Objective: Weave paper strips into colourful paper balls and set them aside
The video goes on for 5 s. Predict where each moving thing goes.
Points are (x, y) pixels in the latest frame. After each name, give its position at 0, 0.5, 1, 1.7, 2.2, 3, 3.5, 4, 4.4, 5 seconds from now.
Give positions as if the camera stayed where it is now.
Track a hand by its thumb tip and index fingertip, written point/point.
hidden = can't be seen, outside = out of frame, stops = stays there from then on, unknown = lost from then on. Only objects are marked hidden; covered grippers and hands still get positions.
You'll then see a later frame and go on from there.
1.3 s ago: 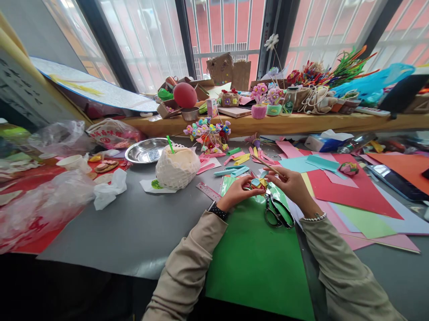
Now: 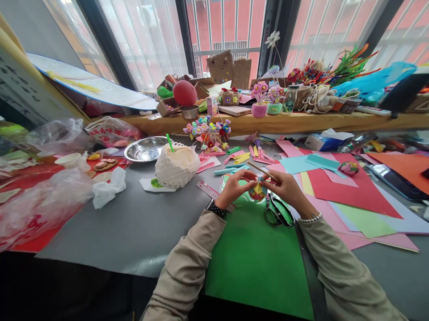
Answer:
multicoloured woven paper ball: (257, 191) (257, 191) (259, 194) (258, 194) (258, 195) (257, 192) (258, 192) (260, 181) stops
thin wooden stick: (266, 174) (265, 176) (266, 179) (264, 180) (263, 180) (260, 182) (258, 184) (275, 168) (273, 170) (265, 173)
left hand: (259, 183)/(257, 179) (259, 183)/(256, 180) (260, 187)/(258, 184) (259, 187)/(258, 182) (259, 187)/(258, 183) (257, 183)/(255, 184) (256, 184)/(257, 186) (262, 185)/(258, 172) (265, 191)/(262, 177) (263, 190)/(260, 175)
right hand: (260, 183)/(263, 182) (261, 185)/(262, 185) (262, 186)/(261, 186) (261, 185)/(261, 185) (261, 185)/(260, 184) (263, 184)/(262, 184) (261, 183)/(257, 181) (269, 174)/(267, 172) (266, 178)/(265, 174) (266, 177)/(262, 173)

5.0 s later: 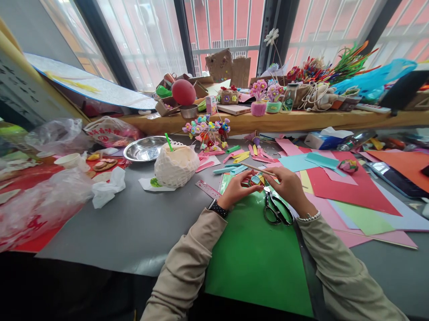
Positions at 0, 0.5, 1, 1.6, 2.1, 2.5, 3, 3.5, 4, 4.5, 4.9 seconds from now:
multicoloured woven paper ball: (257, 180) (256, 181) (256, 182) (255, 182) (259, 187) (257, 184) (257, 188) (257, 192) (257, 192) (257, 187) (259, 179)
left hand: (262, 189)/(259, 174) (263, 190)/(258, 174) (263, 190)/(258, 173) (263, 188)/(258, 175) (248, 170)/(253, 177) (252, 172)/(257, 174) (258, 179)/(265, 179) (259, 182)/(267, 184) (257, 181)/(266, 182) (256, 177)/(263, 183) (258, 185)/(256, 173)
right hand: (265, 176)/(261, 172) (265, 176)/(259, 173) (264, 177)/(259, 173) (263, 179)/(259, 176) (261, 177)/(257, 175) (262, 176)/(256, 173) (262, 179)/(257, 175) (262, 182)/(257, 180) (261, 181)/(257, 180) (263, 180)/(258, 178) (266, 175)/(263, 172)

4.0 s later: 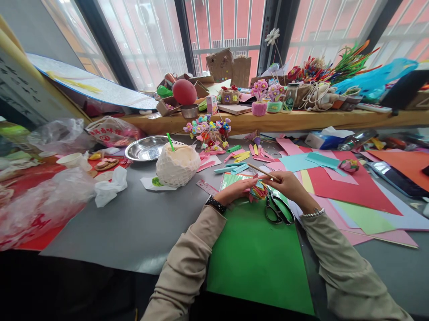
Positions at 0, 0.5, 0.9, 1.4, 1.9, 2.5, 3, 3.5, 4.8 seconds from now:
multicoloured woven paper ball: (259, 191) (258, 187) (260, 178) (254, 175) (253, 172) (251, 177) (251, 182) (253, 183) (248, 174)
left hand: (258, 180)/(267, 182) (258, 176)/(264, 182) (260, 184)/(258, 172) (255, 176)/(245, 156) (251, 172)/(246, 161) (260, 186)/(255, 169) (260, 190)/(256, 175) (262, 192)/(259, 177) (257, 183)/(247, 163)
right hand: (263, 180)/(258, 179) (264, 179)/(259, 177) (267, 174)/(264, 171) (270, 178)/(258, 167) (264, 173)/(260, 167) (263, 177)/(260, 175) (260, 182)/(261, 186) (261, 183)/(260, 186) (262, 177)/(261, 182)

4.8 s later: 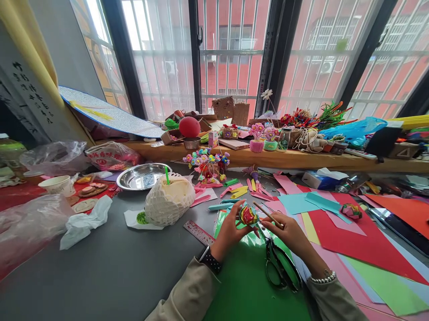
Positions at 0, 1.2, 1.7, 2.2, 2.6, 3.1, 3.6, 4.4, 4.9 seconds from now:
multicoloured woven paper ball: (247, 216) (243, 213) (245, 214) (243, 210) (242, 208) (249, 211) (251, 214) (252, 221) (252, 218)
thin wooden stick: (271, 218) (260, 217) (258, 223) (260, 217) (261, 215) (266, 218) (263, 223) (262, 230) (260, 224)
left hand: (257, 229)/(246, 201) (252, 224)/(245, 204) (254, 227)/(247, 204) (247, 216)/(254, 207) (246, 216)/(255, 207) (257, 223)/(251, 203) (259, 229)/(254, 209) (260, 236)/(258, 219) (260, 228)/(257, 218)
right hand: (262, 221)/(262, 226) (266, 220)/(261, 222) (261, 225)/(262, 228) (264, 220)/(264, 223) (266, 218)/(265, 220) (266, 220)/(263, 220) (262, 223)/(260, 221) (258, 229)/(261, 230) (262, 223)/(262, 228)

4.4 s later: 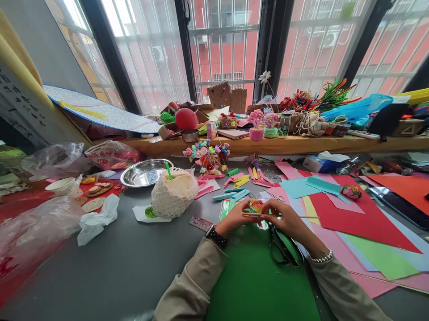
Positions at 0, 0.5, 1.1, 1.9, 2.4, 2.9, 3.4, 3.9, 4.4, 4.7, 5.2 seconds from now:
thin wooden stick: (265, 216) (263, 210) (301, 213) (301, 216) (304, 219) (304, 223) (257, 210) (259, 209) (259, 212) (259, 213) (261, 215)
left hand: (263, 221)/(260, 205) (263, 214)/(260, 205) (259, 210)/(259, 206) (257, 212)/(260, 212) (260, 210)/(248, 192) (261, 211)/(255, 198) (261, 214)/(255, 199) (262, 215)/(254, 198) (262, 216)/(256, 197) (263, 216)/(258, 197) (265, 222)/(258, 201)
right hand: (261, 215)/(264, 215) (265, 209)/(264, 214) (264, 208)/(262, 212) (262, 211)/(262, 213) (265, 208)/(263, 210) (262, 208)/(266, 213) (260, 209)/(266, 215) (260, 209)/(266, 214) (259, 213)/(269, 215) (261, 214)/(273, 209) (263, 216)/(274, 220)

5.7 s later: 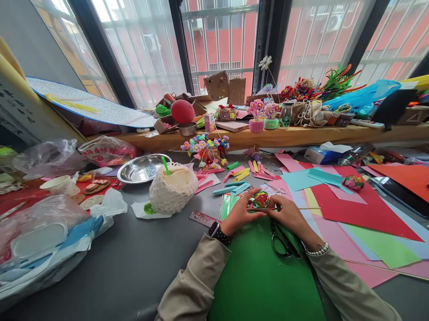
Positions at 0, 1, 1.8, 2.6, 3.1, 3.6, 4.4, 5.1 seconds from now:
thin wooden stick: (264, 209) (298, 204) (301, 203) (273, 207) (276, 206) (278, 207) (277, 208) (281, 206)
right hand: (262, 208)/(272, 211) (259, 206)/(270, 210) (263, 207)/(272, 209) (264, 203)/(269, 203) (265, 208)/(263, 187) (267, 207)/(263, 194) stops

